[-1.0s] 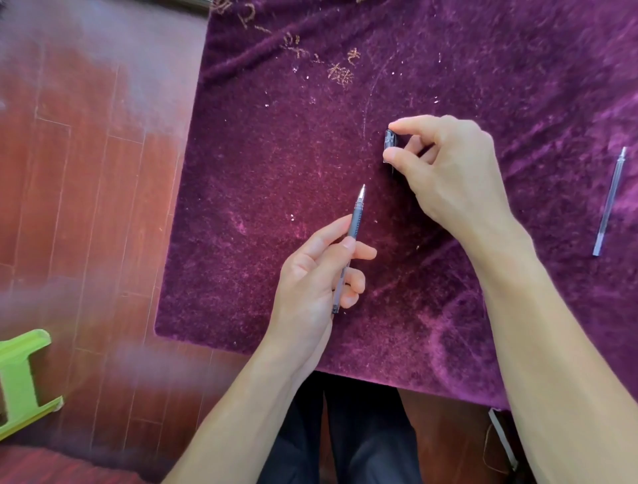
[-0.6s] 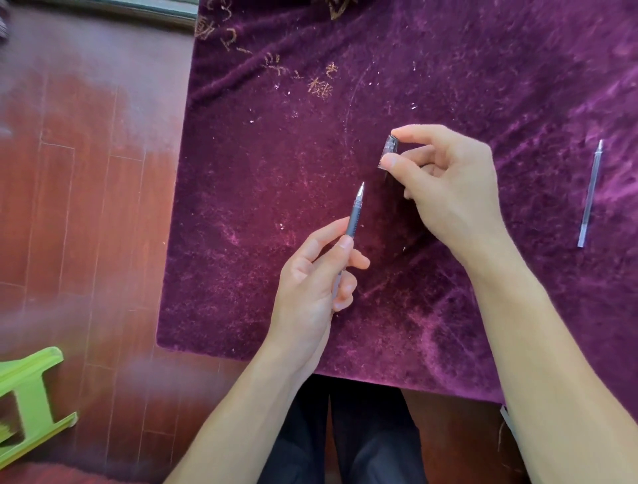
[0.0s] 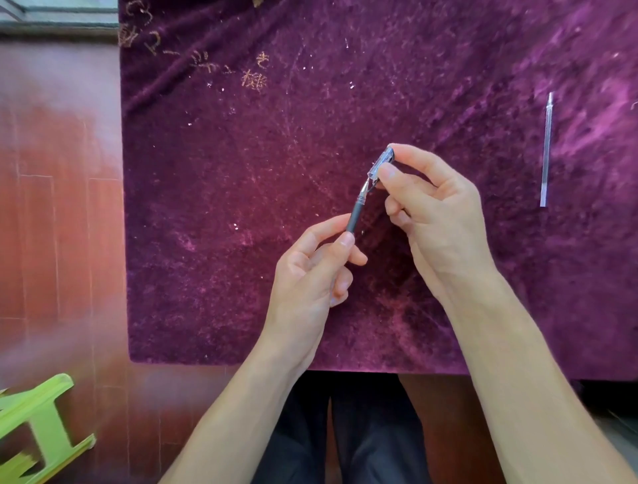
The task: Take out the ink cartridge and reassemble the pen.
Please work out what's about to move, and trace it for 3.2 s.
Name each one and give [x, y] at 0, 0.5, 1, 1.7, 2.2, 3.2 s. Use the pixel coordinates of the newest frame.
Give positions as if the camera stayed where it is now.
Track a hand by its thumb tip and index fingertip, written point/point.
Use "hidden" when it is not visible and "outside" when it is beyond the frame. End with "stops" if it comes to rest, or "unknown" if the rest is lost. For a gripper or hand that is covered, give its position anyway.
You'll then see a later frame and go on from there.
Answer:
black gel pen body: [345, 242] [356, 242] [356, 242] [345, 249] [351, 259] [347, 161]
clear pen cap with black clip: [381, 165] [382, 172] [375, 184] [359, 200] [360, 206] [349, 106]
left hand: [348, 238]/[354, 218] [359, 240]/[364, 219] [358, 242]/[363, 223] [344, 245]/[351, 254] [358, 251]/[354, 251] [356, 137]/[344, 137]
right hand: [385, 171]/[387, 154] [387, 181]/[389, 157] [381, 195]/[381, 169] [367, 203]/[365, 186] [369, 208]/[370, 187] [387, 343]/[388, 340]

